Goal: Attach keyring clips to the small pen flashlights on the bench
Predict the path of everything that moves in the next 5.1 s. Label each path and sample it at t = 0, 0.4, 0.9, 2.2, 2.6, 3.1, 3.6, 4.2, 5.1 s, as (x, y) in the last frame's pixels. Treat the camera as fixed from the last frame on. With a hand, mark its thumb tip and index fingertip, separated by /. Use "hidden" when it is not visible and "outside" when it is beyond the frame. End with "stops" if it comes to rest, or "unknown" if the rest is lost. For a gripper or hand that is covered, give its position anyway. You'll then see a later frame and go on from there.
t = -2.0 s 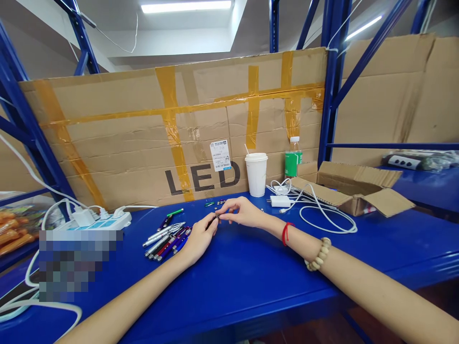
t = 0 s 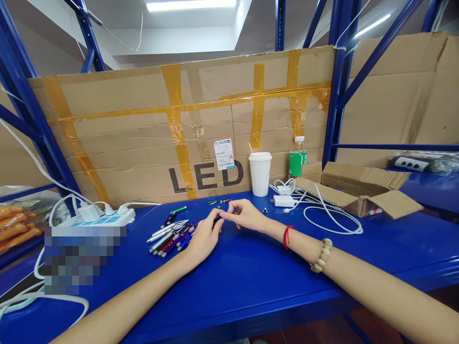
left hand: (223, 218)/(229, 215) (223, 219)/(229, 218) (224, 220)/(228, 223) (222, 221)/(225, 227) stops

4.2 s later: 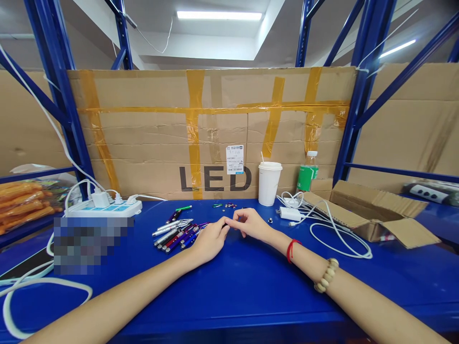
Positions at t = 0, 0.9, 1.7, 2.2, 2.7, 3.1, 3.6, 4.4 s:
right hand: (225, 222)/(237, 228) (224, 221)/(236, 228) (224, 221)/(236, 228) (225, 220)/(236, 227) (227, 217)/(235, 224) (227, 216)/(234, 222) (225, 216)/(227, 216) (225, 218)/(226, 216)

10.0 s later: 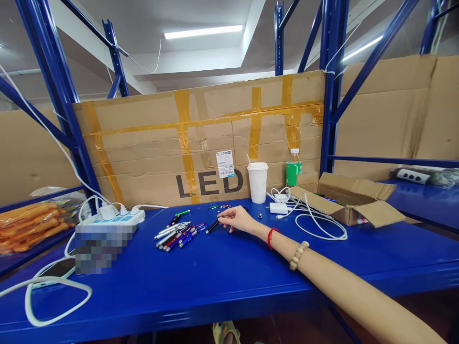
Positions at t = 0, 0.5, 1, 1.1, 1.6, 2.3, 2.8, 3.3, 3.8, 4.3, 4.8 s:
black pen flashlight: (213, 226) (213, 226) (216, 221) (217, 220) (221, 213) (220, 218) (224, 221) (225, 222) (220, 215) stops
right hand: (218, 221)/(216, 219) (217, 222)/(215, 219) (218, 221)/(216, 218) (219, 220)/(218, 218) (224, 208)/(223, 208) (233, 217)/(233, 216) (235, 219)/(235, 219) (234, 218)/(235, 218) (233, 214)/(230, 214) (222, 209)/(221, 207) (221, 213)/(222, 213)

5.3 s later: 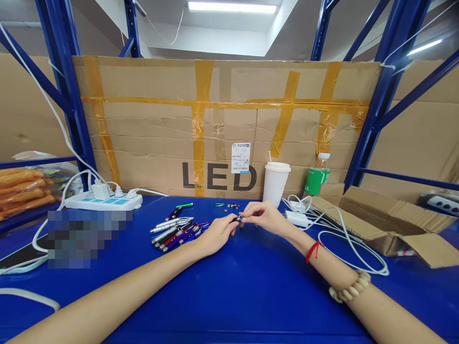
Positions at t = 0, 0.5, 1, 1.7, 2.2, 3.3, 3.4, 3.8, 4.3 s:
black pen flashlight: (237, 220) (236, 225) (231, 216) (232, 216) (233, 224) (231, 222) (232, 225) (230, 229) (222, 228)
left hand: (237, 220)/(237, 231) (239, 226)/(244, 230) (236, 218)/(241, 215) (237, 218)/(241, 219) (237, 227)/(237, 229) (238, 224)/(239, 226) (239, 227)/(240, 228) (235, 226)/(239, 227) (200, 199)/(197, 201)
right hand: (241, 221)/(242, 221) (240, 228)/(245, 228) (236, 216)/(241, 222) (240, 218)/(239, 216) (239, 228)/(243, 228) (258, 196)/(257, 200) (256, 204)/(257, 207) (248, 216)/(249, 218) (249, 216)/(246, 214)

